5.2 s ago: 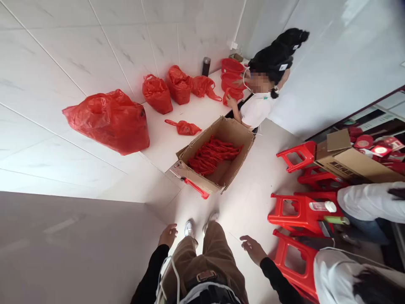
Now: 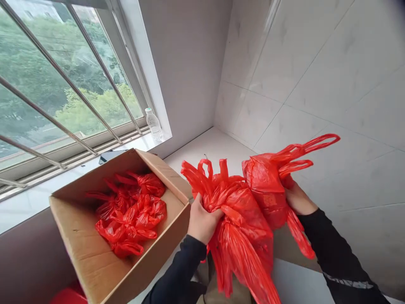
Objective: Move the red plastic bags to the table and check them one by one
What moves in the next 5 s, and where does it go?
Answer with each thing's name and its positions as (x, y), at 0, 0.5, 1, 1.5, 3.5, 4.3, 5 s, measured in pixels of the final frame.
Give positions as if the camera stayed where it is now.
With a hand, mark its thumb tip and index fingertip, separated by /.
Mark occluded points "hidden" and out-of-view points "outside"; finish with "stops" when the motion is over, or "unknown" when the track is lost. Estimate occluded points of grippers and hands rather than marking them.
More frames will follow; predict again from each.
bunch of red plastic bags: (235, 221) (202, 142) (196, 141) (201, 143) stops
bunch of red plastic bags: (269, 186) (218, 130) (214, 135) (217, 133) stops
small knotted red plastic bag: hidden hidden hidden hidden (195, 152) (215, 189) (223, 195)
left hand: (222, 208)/(214, 193) (198, 134)/(195, 136) (198, 138)/(194, 138) (203, 153)/(203, 153) (208, 181)/(207, 183) (214, 193)/(211, 190) (219, 195)/(220, 198)
right hand: (269, 185)/(266, 177) (215, 121)/(215, 121) (213, 132)/(216, 126) (236, 158)/(236, 155) (197, 158)/(198, 158) (221, 182)/(218, 182) (225, 189)/(222, 188)

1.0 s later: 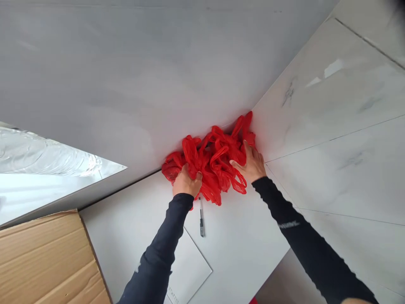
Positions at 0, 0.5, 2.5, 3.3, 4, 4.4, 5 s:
bunch of red plastic bags: (195, 165) (203, 174) stops
bunch of red plastic bags: (232, 152) (240, 151) stops
small knotted red plastic bag: hidden hidden (180, 207) outside outside outside outside
left hand: (198, 171)/(189, 164) (197, 223)/(197, 214) outside outside outside outside outside
right hand: (235, 161)/(244, 147) (260, 225)/(261, 214) (182, 221)/(184, 216) outside outside outside outside

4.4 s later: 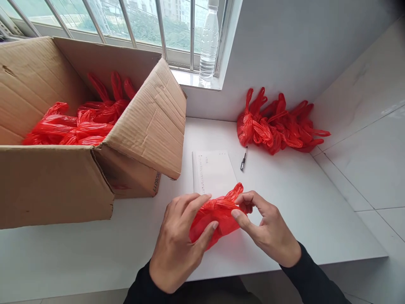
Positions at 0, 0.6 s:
small knotted red plastic bag: (214, 218) (215, 226)
left hand: (206, 217)/(206, 201) (198, 211)/(199, 205)
right hand: (238, 210)/(238, 210) (253, 200)/(249, 204)

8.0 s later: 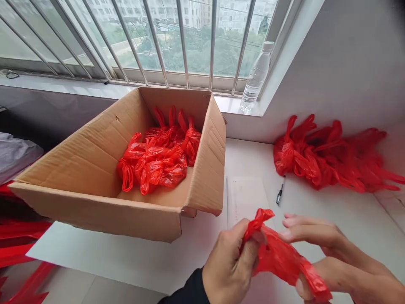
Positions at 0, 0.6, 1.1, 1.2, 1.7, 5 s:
small knotted red plastic bag: (278, 253) (262, 255) (261, 248) (264, 247) (259, 248) hidden
left hand: (263, 247)/(270, 248) (271, 238)/(273, 260) (270, 237)/(262, 234) (271, 236)/(261, 236) (250, 233)/(262, 230) unknown
right hand: (303, 274)/(308, 293) (281, 250)/(271, 243) (277, 242)/(271, 238) (275, 237)/(272, 234) (259, 227)/(247, 222) unknown

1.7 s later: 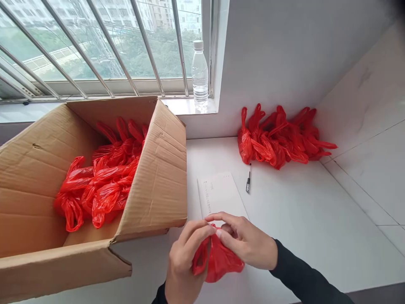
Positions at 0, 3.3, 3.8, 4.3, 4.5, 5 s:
small red plastic bag with packets: hidden hidden (243, 136) (236, 184) (228, 213) (222, 234)

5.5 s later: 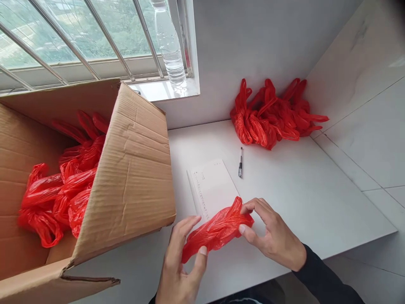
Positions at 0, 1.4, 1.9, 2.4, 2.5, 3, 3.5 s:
small red plastic bag with packets: (218, 230) (238, 242) (238, 257) (237, 272) (237, 278) stops
right hand: (243, 226)/(243, 219) (267, 231)/(266, 230) unknown

